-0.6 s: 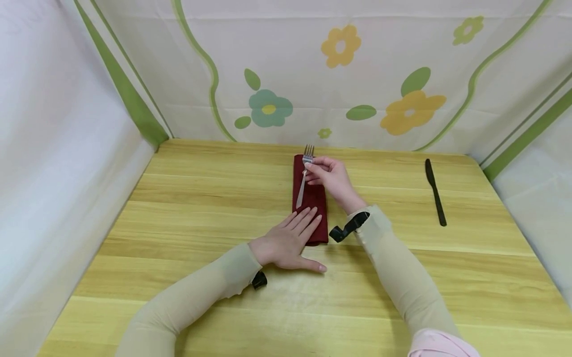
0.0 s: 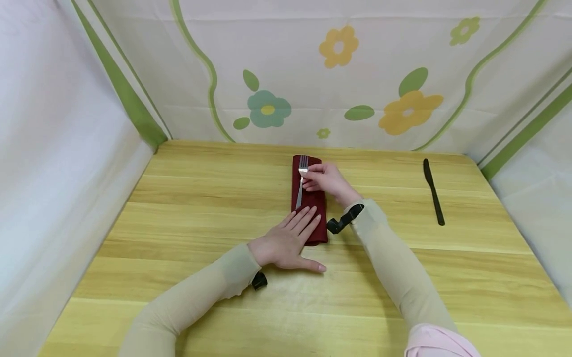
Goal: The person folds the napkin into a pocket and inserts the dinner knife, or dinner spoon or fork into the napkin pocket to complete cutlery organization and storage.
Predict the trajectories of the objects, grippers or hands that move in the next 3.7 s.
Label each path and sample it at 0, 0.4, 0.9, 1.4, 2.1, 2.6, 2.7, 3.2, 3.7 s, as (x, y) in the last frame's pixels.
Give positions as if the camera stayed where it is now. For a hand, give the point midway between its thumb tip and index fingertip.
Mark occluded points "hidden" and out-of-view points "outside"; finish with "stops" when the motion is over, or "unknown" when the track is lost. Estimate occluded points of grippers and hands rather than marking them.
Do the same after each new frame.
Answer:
silver fork: (301, 182) (302, 189) (304, 190) (304, 193) stops
right hand: (303, 173) (302, 177) (306, 175) (306, 185) (306, 184) (307, 192) (306, 192) (316, 168) (336, 153)

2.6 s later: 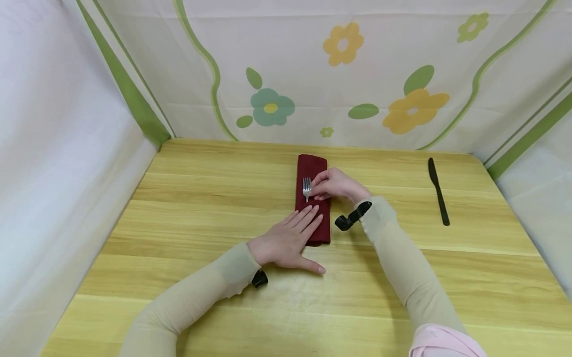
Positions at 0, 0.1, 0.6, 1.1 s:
right hand: (310, 192) (309, 191) (319, 167) (340, 152)

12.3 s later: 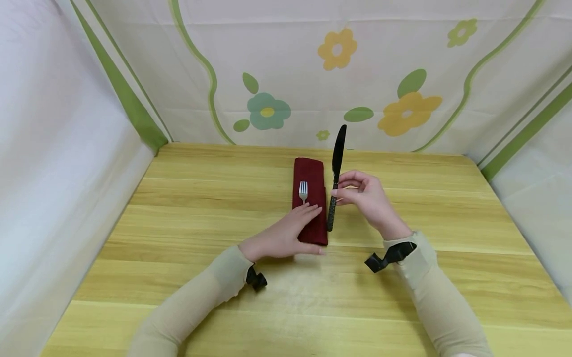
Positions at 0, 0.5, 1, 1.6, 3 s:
black dinner knife: (336, 178) (326, 183) (327, 188) (332, 183) (334, 155)
left hand: (324, 229) (323, 216) (324, 223) (326, 214) (324, 243)
right hand: (335, 188) (324, 195) (332, 176) (337, 171) (340, 138)

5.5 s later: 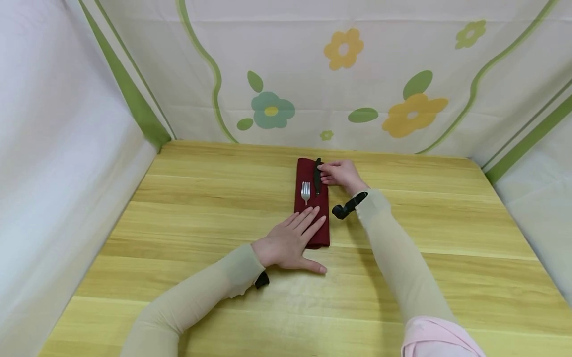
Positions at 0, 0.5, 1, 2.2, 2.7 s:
right hand: (320, 167) (320, 173) (319, 176) (348, 151) (373, 158)

